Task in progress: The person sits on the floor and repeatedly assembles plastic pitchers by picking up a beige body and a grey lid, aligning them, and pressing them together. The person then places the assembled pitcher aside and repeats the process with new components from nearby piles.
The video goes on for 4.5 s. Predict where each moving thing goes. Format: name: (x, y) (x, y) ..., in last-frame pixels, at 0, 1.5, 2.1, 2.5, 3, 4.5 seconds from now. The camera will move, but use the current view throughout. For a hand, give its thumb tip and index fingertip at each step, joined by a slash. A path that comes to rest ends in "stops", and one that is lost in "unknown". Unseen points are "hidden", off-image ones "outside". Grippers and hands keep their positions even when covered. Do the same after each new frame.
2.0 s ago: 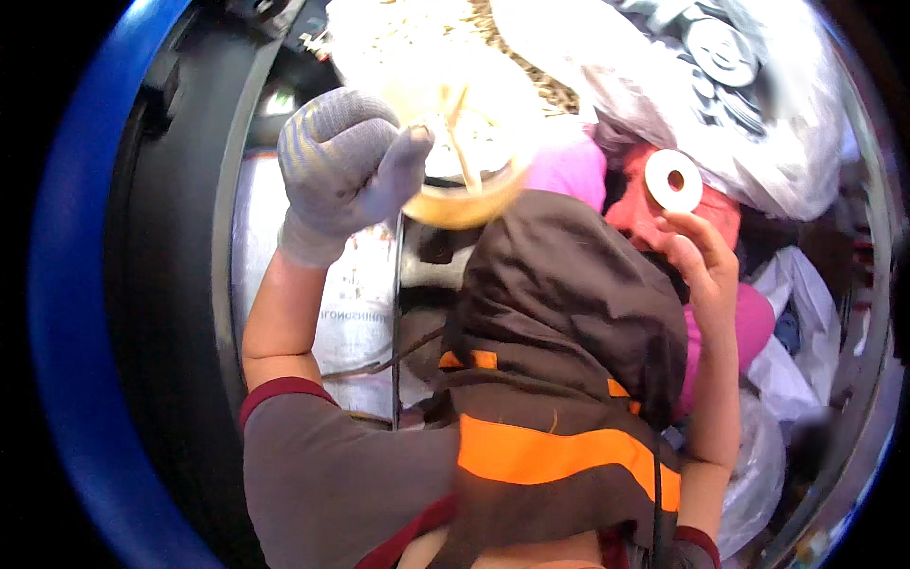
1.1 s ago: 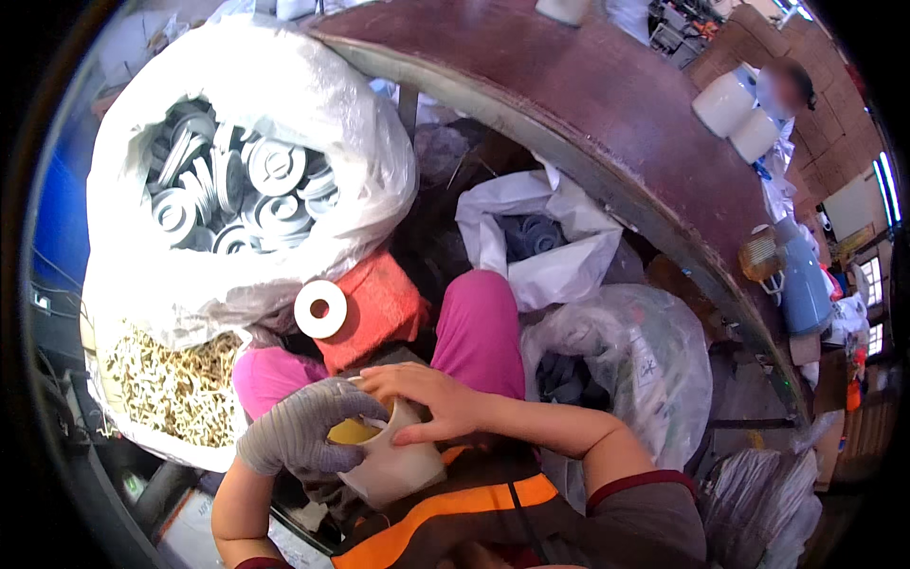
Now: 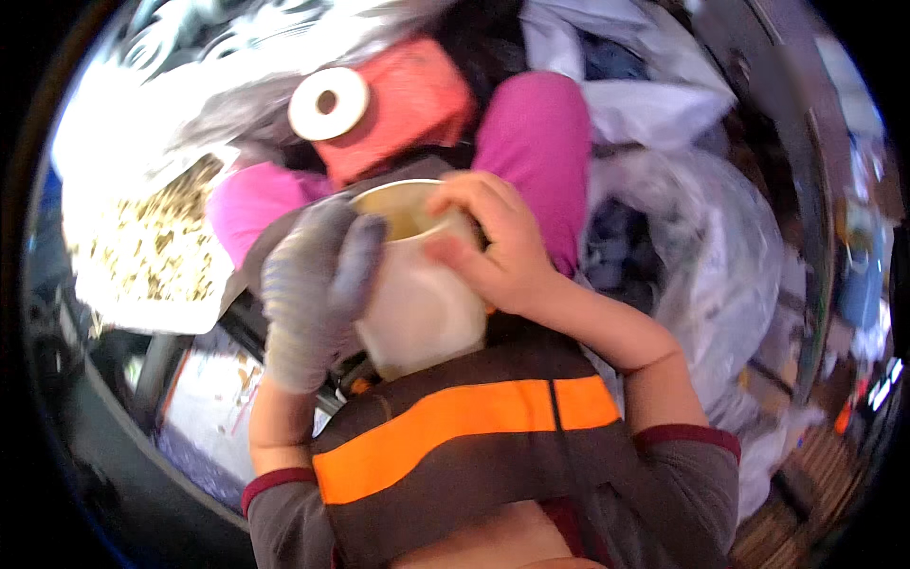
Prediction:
beige pitcher body: (415, 282) (393, 273) (411, 293) (422, 275) (423, 280) (432, 135)
grey pitcher top with handle: hidden (607, 268) (417, 157) (445, 130) (472, 135) (535, 30)
left hand: (366, 220)/(361, 222) (370, 172)/(389, 165) (366, 175)/(400, 159) (367, 165)/(410, 154) (369, 172)/(419, 160) (370, 104)/(336, 64)
right hand: (434, 240)/(445, 212) (625, 276)/(638, 257) (514, 144)/(484, 128) (534, 120)/(512, 108) (552, 140)/(534, 127) (639, 73)/(620, 108)

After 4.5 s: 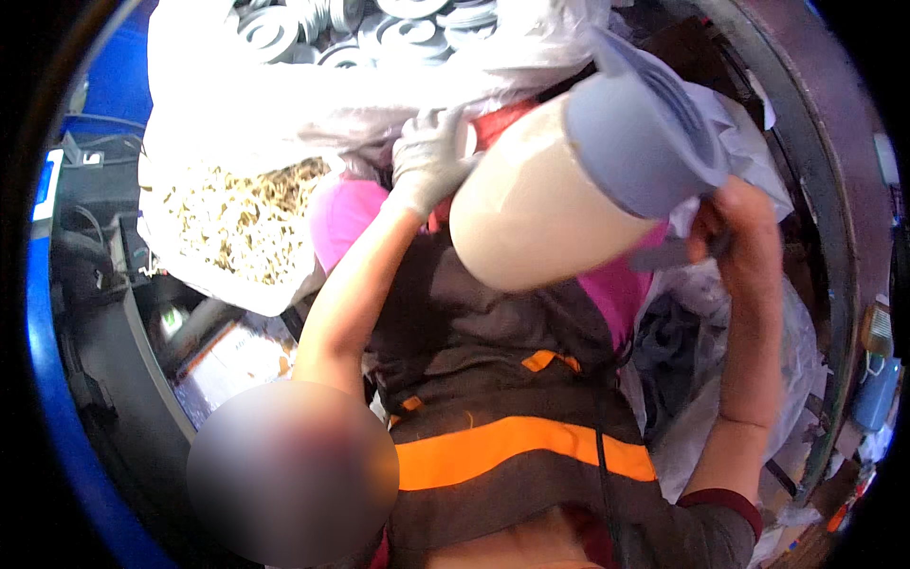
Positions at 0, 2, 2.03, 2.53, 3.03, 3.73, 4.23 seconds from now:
beige pitcher body: (547, 206) (493, 166) (489, 168) (550, 206) (489, 239) (461, 229) (390, 201)
grey pitcher top with handle: (647, 135) (473, 115) (469, 116) (573, 101) (421, 176) (370, 194) (266, 199)
white ring-shaped tool: (458, 139) hidden hidden (405, 52) (461, 155) stops
grey round pitcher base: hidden hidden hidden hidden (458, 2) (479, 10) (465, 11)
left hand: (483, 152)/(459, 106) (491, 28)/outside (510, 61)/outside (437, 63)/(413, 33) (424, 179)/(432, 171) (349, 185)/(372, 171) (248, 202)/(285, 177)
right hand: (721, 191)/(700, 216) (561, 169)/(582, 146) (561, 171)/(581, 148) (650, 133)/(645, 127) (488, 111)/(487, 108) (488, 38)/(495, 38) (471, 26)/(478, 32)

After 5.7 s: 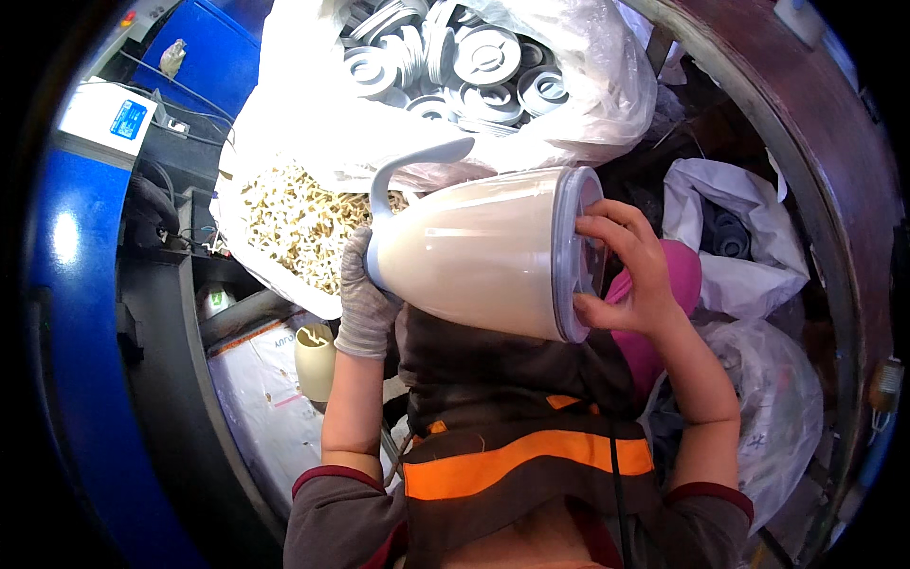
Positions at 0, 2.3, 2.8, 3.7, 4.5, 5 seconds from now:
beige pitcher body: (316, 363) (305, 384) (275, 345) (475, 381) (480, 360) (504, 361)
beige plastic sprue: (314, 337) hidden (250, 336) (504, 294) (495, 310) hidden
left hand: (358, 233)/(388, 221) (313, 327)/(314, 322) (246, 341)/(250, 351) (524, 311)/(519, 299) (461, 302)/(476, 262) (277, 194)/(289, 202)
right hand: (580, 296)/(580, 226) (803, 135)/(815, 121) (593, 219)/(582, 199) (533, 344)/(537, 309) (522, 366)/(535, 343) (563, 368)/(577, 355)

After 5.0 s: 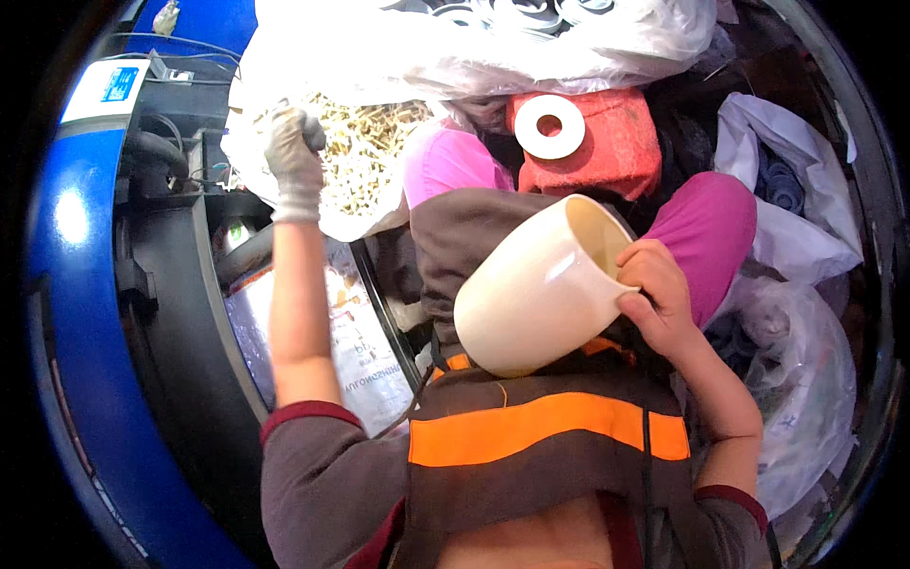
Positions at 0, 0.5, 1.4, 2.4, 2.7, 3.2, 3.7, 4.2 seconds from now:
beige pitcher body: (543, 287) (520, 260) (580, 305) (576, 315) (575, 315) (575, 324) (575, 335) (586, 337)
grey pitcher top with handle: hidden hidden (752, 315) (614, 198) (612, 202) (609, 217) (609, 233) (635, 249)
left hand: (284, 105)/(298, 112) (475, 139)/(523, 159) (584, 201)/(610, 216) (541, 150)/(605, 181) (532, 156)/(606, 189) (562, 211)/(603, 209) (589, 244)/(611, 218) (569, 149)/(589, 131)
right hand: (610, 302)/(627, 289) (709, 268)/(704, 264) (768, 364)/(777, 361) (696, 203)/(673, 230) (684, 201)/(668, 229) (674, 208)/(669, 239) (669, 228)/(665, 251) (699, 241)/(712, 288)

